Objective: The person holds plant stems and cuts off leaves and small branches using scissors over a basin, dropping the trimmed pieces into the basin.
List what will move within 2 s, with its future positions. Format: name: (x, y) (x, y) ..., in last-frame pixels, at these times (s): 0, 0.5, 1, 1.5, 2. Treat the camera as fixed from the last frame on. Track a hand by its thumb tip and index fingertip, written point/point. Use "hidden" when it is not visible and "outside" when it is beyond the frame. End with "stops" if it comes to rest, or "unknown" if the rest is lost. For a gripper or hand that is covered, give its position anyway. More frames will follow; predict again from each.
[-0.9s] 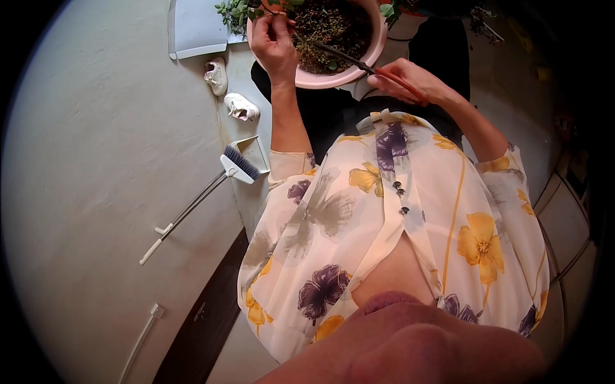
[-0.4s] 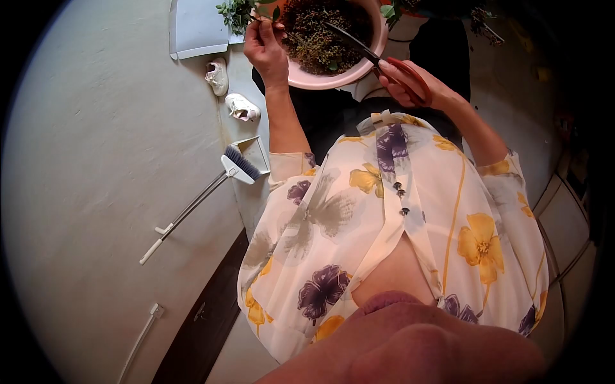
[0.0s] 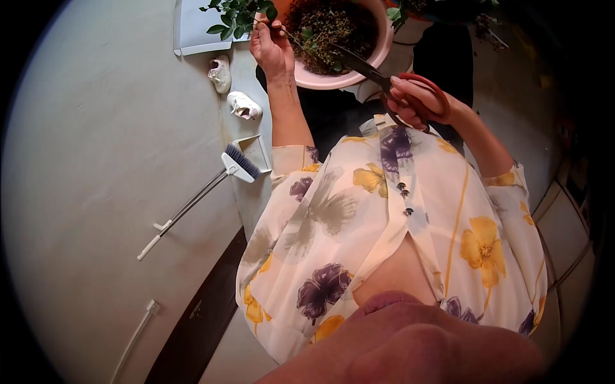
red-handled scissors: (392, 86) (379, 86) (375, 78) (380, 68) (384, 74)
leafy plant stem: (261, 20) (269, 20) (274, 16) (264, 15) (202, 22)
left hand: (259, 22)/(264, 19) (266, 21)/(271, 18) (270, 19)/(274, 17) (257, 16)/(260, 9) (193, 26)/(196, 22)
right hand: (392, 74)/(400, 108) (376, 82)/(390, 108) (370, 78)/(387, 101) (379, 65)/(385, 86) (378, 79)/(392, 92)

